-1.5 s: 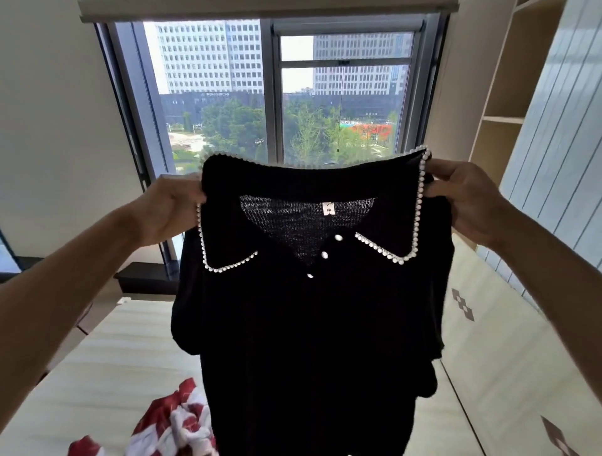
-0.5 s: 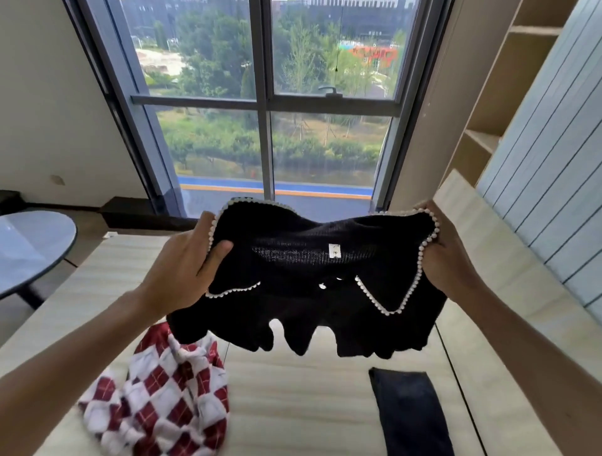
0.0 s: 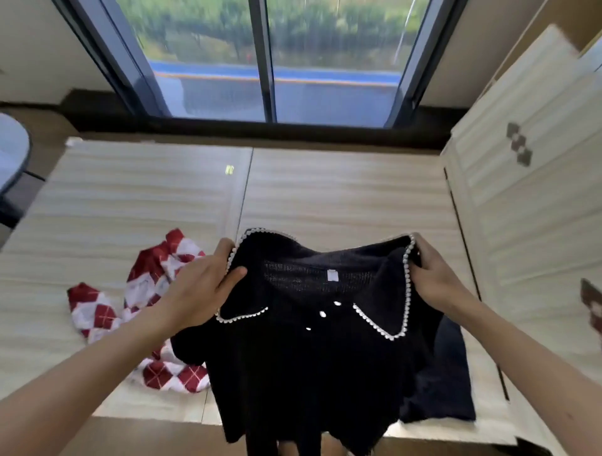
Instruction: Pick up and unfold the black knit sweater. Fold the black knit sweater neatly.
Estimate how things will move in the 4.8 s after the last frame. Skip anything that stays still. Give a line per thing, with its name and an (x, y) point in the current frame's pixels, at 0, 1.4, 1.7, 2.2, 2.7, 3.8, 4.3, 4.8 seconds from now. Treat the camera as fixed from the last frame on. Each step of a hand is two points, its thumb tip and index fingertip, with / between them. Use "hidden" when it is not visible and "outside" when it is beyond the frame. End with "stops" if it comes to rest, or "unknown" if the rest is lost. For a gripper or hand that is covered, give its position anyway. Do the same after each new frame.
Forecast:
black knit collared sweater: (315, 353) (301, 304) (303, 305) (303, 307) (302, 309) (303, 306) (307, 306) (309, 307)
left hand: (248, 267)/(234, 258) (337, 314)/(331, 286) (339, 325)/(332, 294) (342, 325)/(333, 293) (318, 317)/(311, 298) (283, 251)/(278, 250) (293, 280)/(287, 265) (285, 258)/(277, 233)
right hand: (397, 260)/(397, 258) (370, 277)/(386, 279) (380, 264)/(388, 257) (379, 271)/(384, 269) (327, 267)/(327, 255) (319, 278)/(326, 261) (318, 273)/(324, 259) (331, 261)/(334, 233)

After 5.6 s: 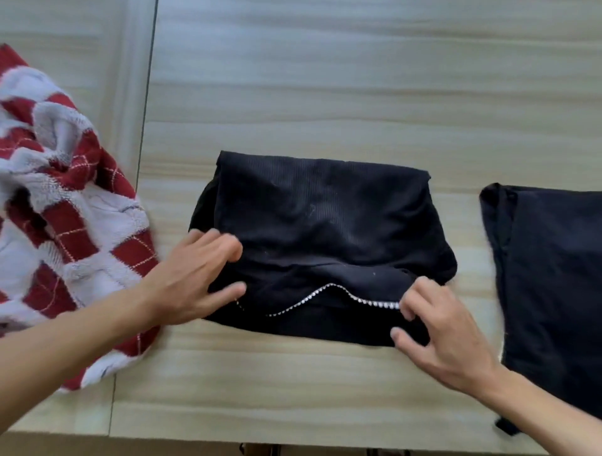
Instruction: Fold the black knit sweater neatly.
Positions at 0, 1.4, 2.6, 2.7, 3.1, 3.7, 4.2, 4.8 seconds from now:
black knit collared sweater: (325, 244) (307, 249) (259, 251) (263, 254) (426, 283) (539, 310) (523, 286) (523, 286)
left hand: (246, 283)/(234, 263) (320, 263)/(318, 235) (238, 223)/(210, 216) (245, 226)/(229, 223) (470, 270)/(469, 209) outside (582, 290)/(582, 244) (93, 246)/(9, 216)
right hand: (395, 325)/(413, 319) (358, 245)/(382, 209) (274, 286)/(296, 278) (284, 282)/(297, 275) (533, 334)/(549, 314) outside (590, 328)/outside (227, 262)/(236, 199)

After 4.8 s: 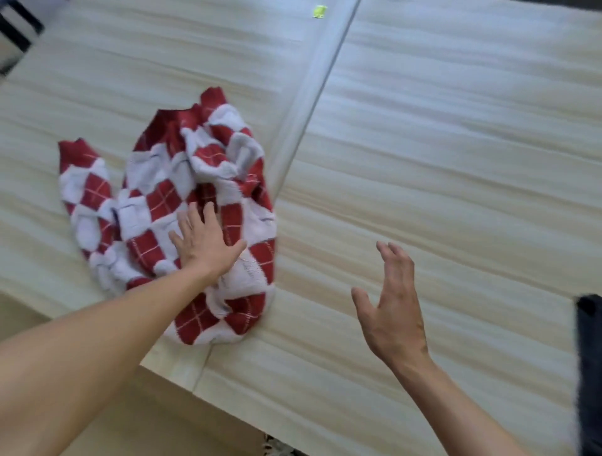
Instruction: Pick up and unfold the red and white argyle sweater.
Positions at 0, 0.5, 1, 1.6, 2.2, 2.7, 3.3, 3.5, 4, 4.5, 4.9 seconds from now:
red and white argyle sweater: (188, 221) (227, 251) (300, 308) (315, 320) (301, 314) (332, 331) (367, 313) (395, 300) outside hidden hidden
left hand: (244, 241)/(204, 203) (285, 267)/(289, 231) (214, 275)/(183, 251) (320, 249)/(307, 206) (259, 206)/(239, 210) (256, 312)/(236, 310) (307, 206)/(326, 178) (381, 172)/(398, 117) unknown
right hand: (358, 287)/(379, 243) (256, 215)/(295, 185) (376, 244)/(376, 236) (378, 248)/(394, 198) (485, 293)/(478, 288) (432, 414)/(450, 425) (354, 231)/(340, 216) (421, 154)/(406, 151) unknown

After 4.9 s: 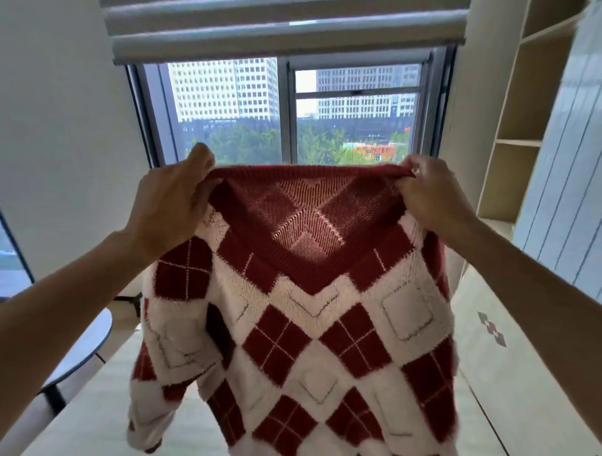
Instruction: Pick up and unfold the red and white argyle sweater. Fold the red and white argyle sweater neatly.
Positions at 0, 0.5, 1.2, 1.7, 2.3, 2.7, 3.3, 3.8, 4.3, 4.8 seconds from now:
red and white argyle sweater: (310, 338) (347, 346) (269, 371) (248, 426) outside outside outside outside outside outside
left hand: (217, 170)/(209, 173) (249, 262)/(236, 253) (178, 290)/(172, 297) (211, 352)/(203, 360) outside/(268, 442) outside outside outside outside outside
right hand: (386, 173)/(391, 180) (425, 225)/(425, 230) (365, 325)/(370, 333) (314, 374)/(328, 390) outside/(303, 443) outside outside outside outside (389, 453)/(402, 447)

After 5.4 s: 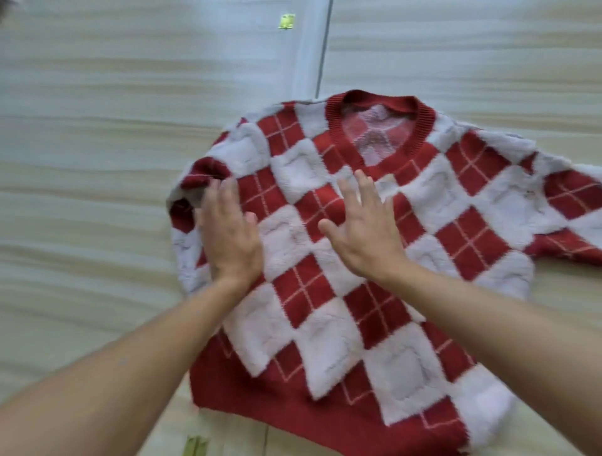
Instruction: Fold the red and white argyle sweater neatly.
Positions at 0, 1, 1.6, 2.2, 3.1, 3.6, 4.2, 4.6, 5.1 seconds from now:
red and white argyle sweater: (353, 273) (309, 223) (298, 213) (353, 257) (366, 261) (358, 271) (349, 271) (345, 263) (353, 260)
left hand: (235, 214)/(208, 188) (77, 166)/(89, 153) (84, 144)/(55, 137) (299, 143)/(313, 97) (408, 204)/(377, 158) (347, 174)/(336, 148) (303, 228)/(304, 207) (270, 201)/(265, 191) (315, 153)/(301, 105)
right hand: (322, 220)/(345, 181) (258, 199)/(283, 163) (260, 199)/(287, 165) (260, 198)/(285, 166) outside unknown

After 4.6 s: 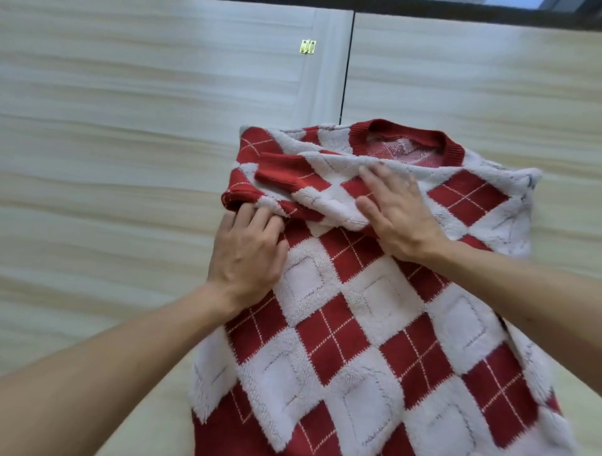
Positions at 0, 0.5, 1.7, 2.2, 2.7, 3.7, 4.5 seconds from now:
red and white argyle sweater: (376, 306) (372, 297) (386, 383) (374, 389) (376, 395) hidden outside
left hand: (294, 231)/(285, 219) (336, 181)/(322, 130) (238, 440)/(237, 404) (304, 357)/(288, 285) (267, 348)/(237, 323) unknown
right hand: (366, 193)/(371, 160) (421, 195)/(465, 143) outside (458, 396)/(485, 335) (522, 394)/(507, 376) unknown

